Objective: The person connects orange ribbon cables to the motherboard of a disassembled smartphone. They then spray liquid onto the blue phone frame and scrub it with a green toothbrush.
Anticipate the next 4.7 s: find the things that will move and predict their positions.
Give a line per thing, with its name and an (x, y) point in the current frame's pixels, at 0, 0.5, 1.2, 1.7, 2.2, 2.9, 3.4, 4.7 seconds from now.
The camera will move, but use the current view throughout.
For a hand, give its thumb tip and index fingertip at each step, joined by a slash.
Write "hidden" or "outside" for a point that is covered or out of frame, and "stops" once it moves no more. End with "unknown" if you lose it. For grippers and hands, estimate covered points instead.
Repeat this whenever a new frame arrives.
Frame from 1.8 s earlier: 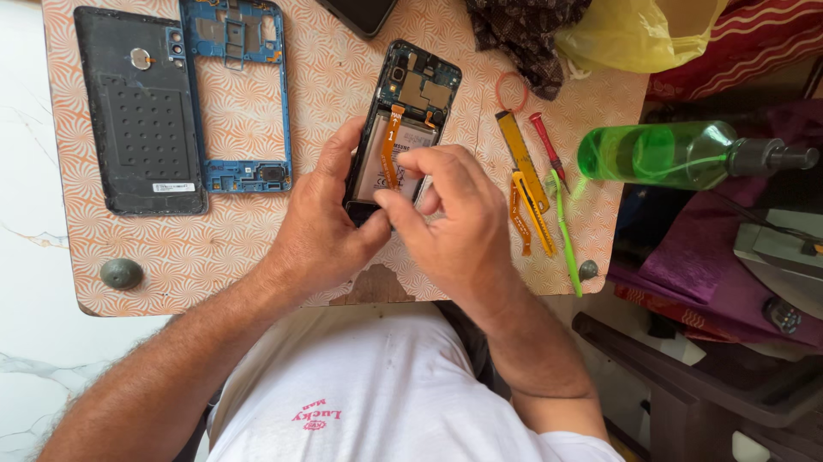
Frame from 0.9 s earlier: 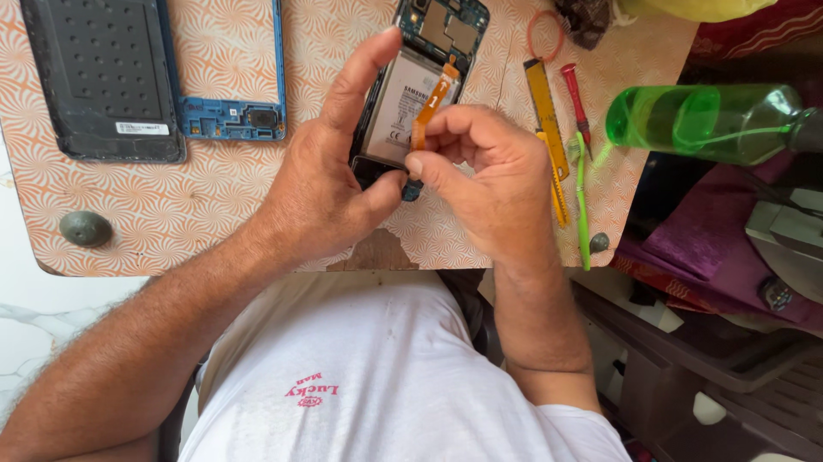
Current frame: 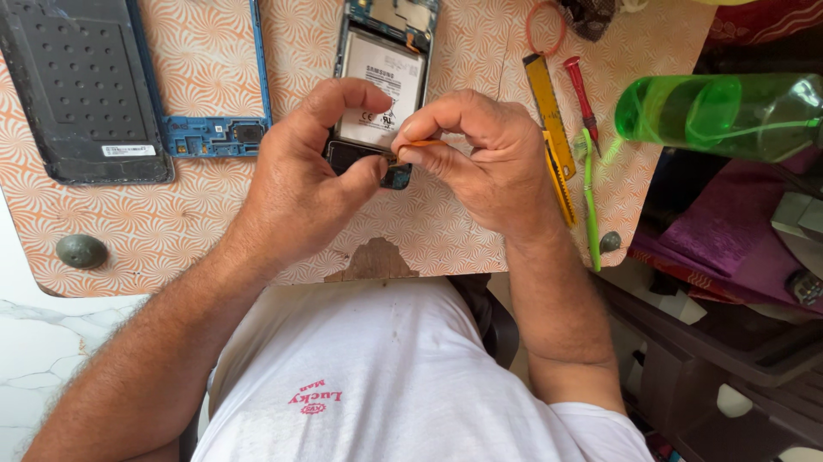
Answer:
opened smartphone with exposed battery: (385, 80) (379, 92) (394, 136) (390, 122) (396, 121) (396, 105) (406, 95) (396, 84)
orange ribbon cable marked 1: (423, 142) (402, 149) (422, 135) (412, 149) (416, 143) (402, 149) (410, 118) (423, 164)
left hand: (377, 162)/(380, 103) (382, 180)/(374, 98) (383, 211)/(391, 152) (376, 186)/(381, 147) (358, 186)/(383, 142) (363, 169)/(382, 127) (368, 167)/(390, 142) (354, 152)/(378, 122)
right hand: (403, 153)/(413, 140) (402, 158)/(409, 142) (409, 177)/(409, 154) (400, 166)/(405, 141) (398, 180)/(400, 154) (403, 160)/(414, 140) (404, 157)/(411, 133) (555, 260)/(692, 220)

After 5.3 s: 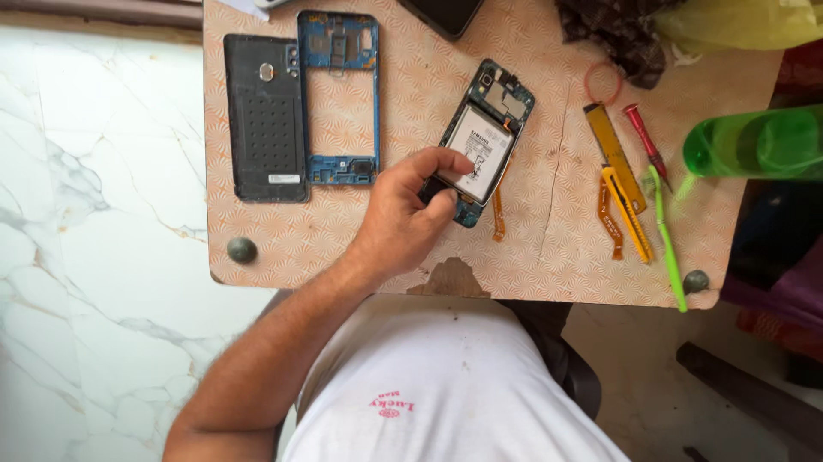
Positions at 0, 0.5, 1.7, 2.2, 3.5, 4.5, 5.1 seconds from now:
opened smartphone with exposed battery: (480, 141) (542, 175) (493, 156) (491, 152) (492, 153) (496, 156) (489, 174)
orange ribbon cable marked 1: (496, 200) (496, 200) (496, 200) (496, 200) (515, 282) (578, 198) (534, 215)
left hand: (445, 199)/(463, 176) (515, 231)/(525, 211) (455, 206)/(476, 180) (456, 204)/(474, 173) (457, 204)/(474, 173) (465, 210)/(488, 179) (460, 231)/(474, 193)
right hand: (522, 225)/(557, 195) (494, 218)/(521, 195) (645, 258)/(654, 244) (499, 247)/(503, 216) (508, 312)/(517, 300) (578, 204)/(585, 181) (533, 218)/(532, 203)

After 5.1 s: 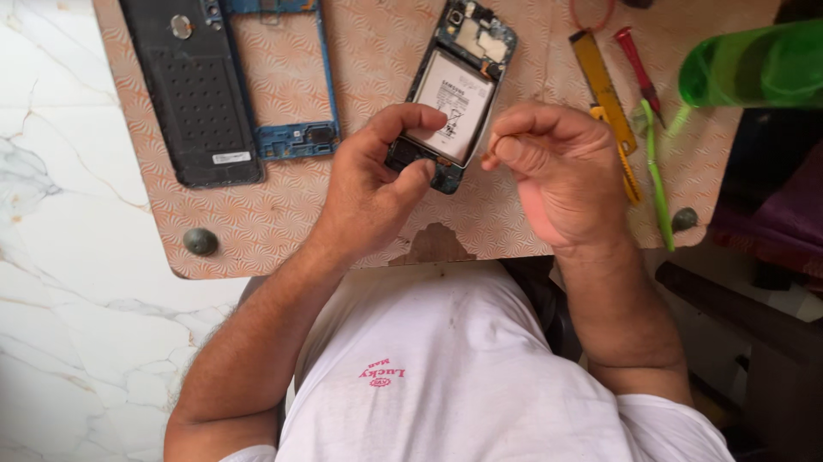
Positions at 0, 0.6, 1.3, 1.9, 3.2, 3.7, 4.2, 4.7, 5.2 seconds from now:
orange ribbon cable marked 1: (504, 144) (509, 118) (485, 155) (479, 111) (481, 112) (480, 109) (476, 110) (467, 109) (472, 115)
left hand: (425, 168)/(439, 120) (429, 176)/(451, 132) (429, 174)/(450, 134) (427, 173)/(448, 135) (429, 167)/(437, 114) (423, 164)/(435, 118) (440, 166)/(435, 114) stops
right hand: (506, 147)/(505, 128) (484, 151)/(495, 123) (471, 171)/(475, 153) (467, 159)/(481, 130) (466, 155)/(493, 123) (462, 157)/(493, 124) (459, 156)/(492, 125) (459, 164)/(480, 123) (457, 167)/(485, 103)

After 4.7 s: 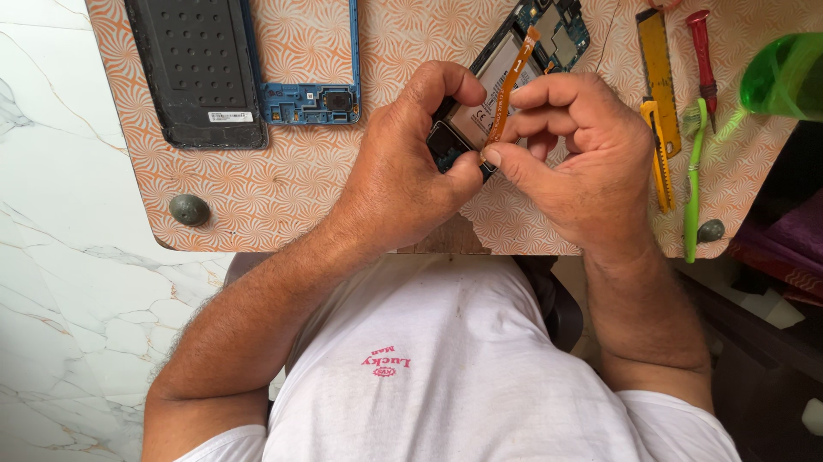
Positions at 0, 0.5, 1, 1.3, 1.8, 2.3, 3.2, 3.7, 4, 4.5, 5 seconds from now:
opened smartphone with exposed battery: (507, 78) (509, 81) (506, 82) (505, 81) (504, 83) (503, 81) (511, 78) (488, 52) (493, 43) (500, 52) (496, 56)
orange ribbon cable marked 1: (508, 86) (512, 93) (518, 96) (519, 96) (520, 95) (514, 89) (501, 81) (472, 47) (477, 41) (478, 51) (473, 55)
left hand: (471, 155)/(472, 95) (471, 152)/(471, 94) (441, 145)/(471, 98) (442, 144)/(467, 99) (438, 142)/(468, 95) (470, 154)/(469, 92) (465, 156)/(464, 96) (450, 143)/(426, 94) (442, 138)/(427, 88) (454, 143)/(426, 92) (455, 143)/(424, 92)
right hand: (488, 148)/(521, 104) (485, 152)/(532, 82) (484, 150)/(535, 77) (484, 151)/(536, 75) (482, 149)/(535, 78) (485, 148)/(542, 72) (499, 151)/(579, 76) (476, 155)/(566, 51) (474, 139)/(566, 35) stops

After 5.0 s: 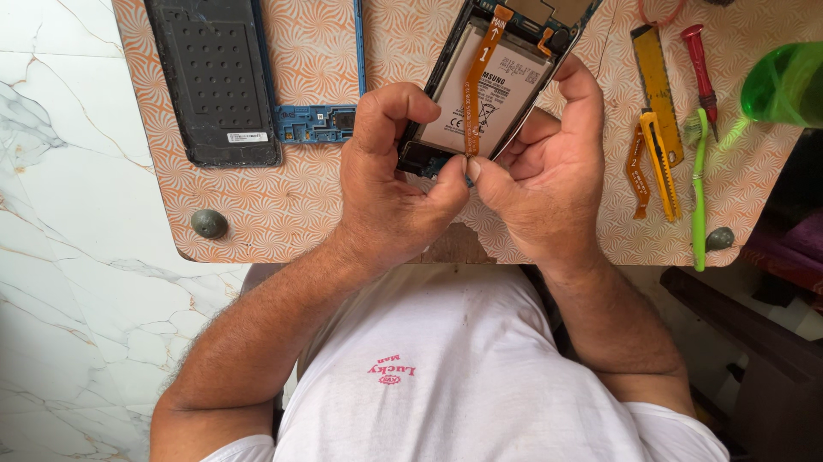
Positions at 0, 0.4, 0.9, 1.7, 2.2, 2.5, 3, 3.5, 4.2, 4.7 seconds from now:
opened smartphone with exposed battery: (494, 80) (494, 80) (494, 70) (495, 70) (495, 76) (503, 63) (504, 112) (504, 143) (500, 152) (495, 155)
orange ribbon cable marked 1: (472, 80) (471, 80) (473, 68) (474, 68) (468, 78) (469, 79) (469, 134) (469, 179) (465, 185) (462, 187)
left hand: (458, 161)/(425, 117) (457, 161)/(424, 116) (438, 150)/(421, 109) (453, 161)/(427, 111) (454, 158)/(420, 98) (458, 167)/(406, 52) (476, 159)/(462, 90) (478, 154)/(472, 99) (475, 150)/(474, 109) (469, 146)/(472, 113)
right hand: (477, 159)/(558, 60) (474, 158)/(548, 62) (493, 165)/(541, 59) (495, 160)/(530, 68) (482, 162)/(530, 69) (483, 162)/(526, 78) (503, 169)/(533, 89) (492, 155)/(528, 93) (495, 150)/(523, 91) (492, 145)/(519, 98)

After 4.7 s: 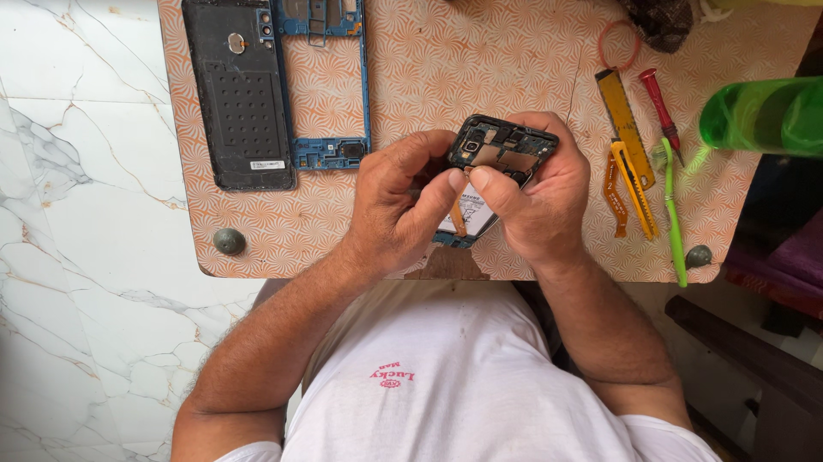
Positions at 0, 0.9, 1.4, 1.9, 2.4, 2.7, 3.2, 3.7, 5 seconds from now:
opened smartphone with exposed battery: (484, 181) (481, 184) (482, 184) (482, 184) (481, 186) (470, 177) (459, 161) (457, 161) (448, 167)
orange ribbon cable marked 1: (457, 208) (456, 214) (458, 216) (459, 215) (458, 216) (451, 199) (440, 186) (438, 186) (435, 192)
left hand: (461, 173)/(463, 147) (458, 172)/(457, 153) (458, 172)/(456, 158) (459, 169)/(458, 157) (459, 168)/(457, 158) (451, 151)/(450, 146) (431, 136)/(435, 135) (427, 141)/(433, 137) (436, 147)/(429, 147)
right hand: (481, 173)/(501, 135) (478, 175)/(497, 139) (477, 174)/(497, 140) (480, 173)/(497, 137) (479, 176)/(495, 142) (461, 192)/(476, 137) (464, 236)/(468, 171) (463, 237)/(469, 189) (460, 239)/(464, 197)

